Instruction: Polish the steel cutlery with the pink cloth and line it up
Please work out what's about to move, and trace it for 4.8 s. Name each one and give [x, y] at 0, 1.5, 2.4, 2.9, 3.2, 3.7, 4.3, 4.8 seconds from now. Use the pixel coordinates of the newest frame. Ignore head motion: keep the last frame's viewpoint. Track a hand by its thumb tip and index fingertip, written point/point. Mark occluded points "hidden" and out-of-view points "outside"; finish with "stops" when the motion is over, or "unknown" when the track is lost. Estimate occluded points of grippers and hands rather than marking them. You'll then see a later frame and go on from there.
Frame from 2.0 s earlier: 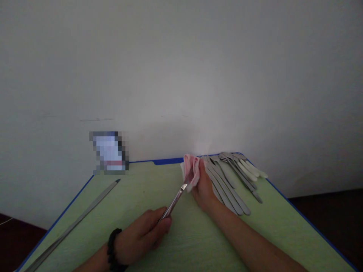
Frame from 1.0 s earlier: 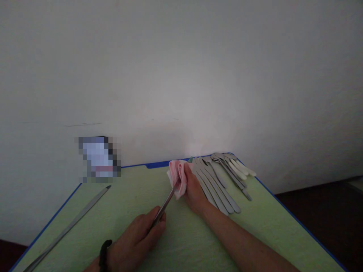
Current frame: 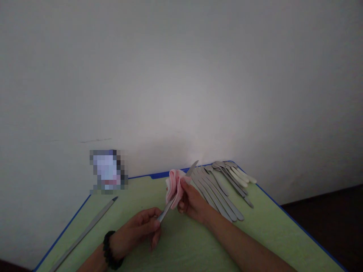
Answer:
steel table knife: [176, 194] [174, 189] [175, 188] [174, 187] [174, 187] [174, 188] [174, 188] [172, 190]
pink and white cloth: [175, 187] [166, 200] [167, 199] stops
left hand: [160, 221]/[161, 225] [168, 213]/[168, 226] [170, 220]/[172, 228] [167, 215]/[172, 222] [168, 217]/[171, 226] [163, 205]/[164, 214] [167, 211]/[167, 218] [167, 211]/[169, 220]
right hand: [181, 177]/[176, 193] [162, 198]/[167, 206] [161, 201]/[166, 204] [160, 211]/[166, 211] [159, 206]/[163, 210] [164, 193]/[162, 202] [159, 204]/[164, 202] [160, 202]/[164, 205]

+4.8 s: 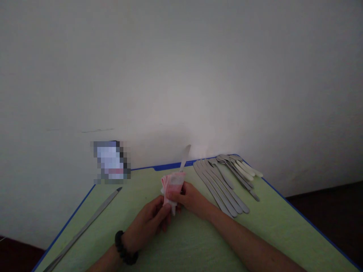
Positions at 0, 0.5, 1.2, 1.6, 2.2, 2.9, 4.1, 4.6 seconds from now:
steel table knife: [178, 182] [180, 179] [182, 178] [181, 178] [179, 177] [179, 186] [178, 194] [181, 195]
pink and white cloth: [172, 189] [172, 190] [175, 183] [174, 184] [171, 189] [178, 180] [178, 183] [180, 181]
left hand: [173, 203]/[174, 211] [171, 199]/[174, 213] [171, 205]/[169, 207] [168, 203]/[169, 197] [172, 204]/[169, 204] [173, 211]/[173, 197] [172, 219]/[171, 226] [170, 222]/[171, 229]
right hand: [165, 194]/[170, 197] [169, 191]/[170, 197] [173, 179]/[172, 186] [172, 181]/[171, 188] [169, 186]/[170, 199] [179, 173]/[176, 182] [178, 179]/[179, 184] [181, 175]/[180, 179]

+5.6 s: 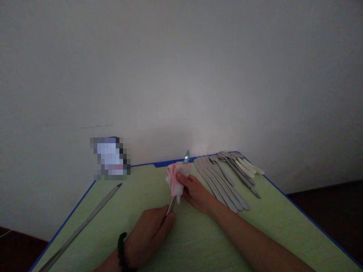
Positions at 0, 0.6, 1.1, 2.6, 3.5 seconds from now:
pink and white cloth: [176, 179] [179, 178] [178, 180] [182, 174] [176, 180]
left hand: [174, 211]/[171, 227] [173, 213]/[176, 213] [170, 212]/[170, 195] [170, 205]/[170, 195] [173, 208]/[165, 224]
right hand: [177, 174]/[175, 179] [183, 169]/[177, 172] [179, 172]/[175, 176] [185, 166]/[182, 171] [178, 172]/[175, 176]

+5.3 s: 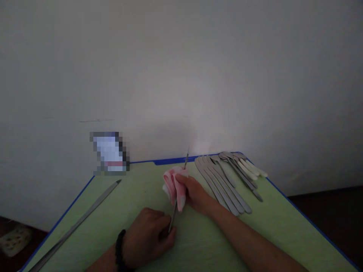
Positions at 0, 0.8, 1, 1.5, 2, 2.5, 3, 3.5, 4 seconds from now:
steel table knife: [178, 192] [180, 196] [179, 193] [182, 188] [179, 177] [178, 181] [178, 177] [180, 177] [179, 189]
pink and white cloth: [175, 186] [178, 182] [175, 186] [181, 181] [171, 188] [173, 183] [171, 186] [172, 186] [179, 178]
left hand: [172, 225]/[164, 239] [168, 231]/[162, 243] [169, 227]/[162, 240] [175, 215]/[171, 226] [172, 204]/[171, 214] [173, 206]/[169, 218] [171, 205]/[169, 214] [172, 206]/[175, 213] [170, 222]/[167, 228]
right hand: [176, 174]/[174, 182] [181, 168]/[175, 176] [177, 174]/[175, 183] [186, 172]/[180, 173] [172, 180]/[170, 188] [178, 173]/[175, 183] [169, 186]/[169, 184] [168, 186]/[169, 186] [180, 170]/[178, 177]

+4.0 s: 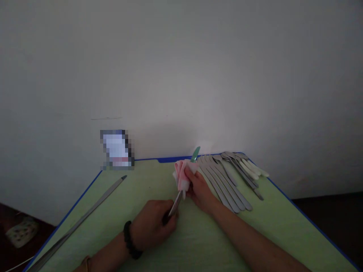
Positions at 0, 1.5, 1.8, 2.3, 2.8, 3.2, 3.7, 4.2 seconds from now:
steel table knife: [183, 186] [192, 187] [194, 187] [188, 189] [186, 189] [189, 187] [187, 185] [190, 179]
pink and white cloth: [183, 175] [202, 170] [207, 171] [197, 174] [191, 176] [196, 170] [187, 178] [185, 182]
left hand: [174, 216]/[171, 222] [176, 205]/[178, 201] [176, 207]/[178, 205] [174, 205]/[174, 208] [177, 209]/[172, 217] [175, 206]/[167, 221] [178, 210]/[167, 225] [181, 205]/[175, 221]
right hand: [185, 167]/[183, 174] [207, 159]/[202, 162] [210, 160]/[207, 162] [201, 163]/[197, 173] [195, 162]/[195, 176] [200, 158]/[195, 169] [192, 163]/[190, 177] [190, 168]/[188, 185]

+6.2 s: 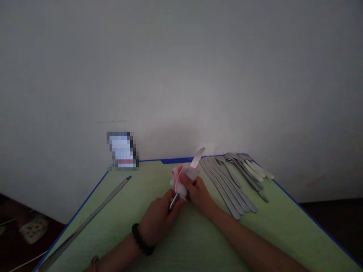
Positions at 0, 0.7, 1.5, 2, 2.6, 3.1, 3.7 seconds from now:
steel table knife: [185, 181] [191, 189] [191, 191] [184, 186] [188, 182] stops
pink and white cloth: [182, 180] [199, 169] [205, 167] [183, 183] [191, 175] [190, 173] [186, 176]
left hand: [181, 199]/[180, 203] [180, 208]/[177, 215] [182, 210]/[177, 222] [180, 200]/[177, 211] [174, 197]/[177, 196] [179, 202]/[175, 211] [179, 203]/[176, 212]
right hand: [180, 174]/[182, 185] [198, 162]/[197, 168] [210, 157]/[203, 166] [184, 172]/[184, 189] [191, 168]/[192, 177] [195, 163]/[193, 177] [190, 166]/[192, 181]

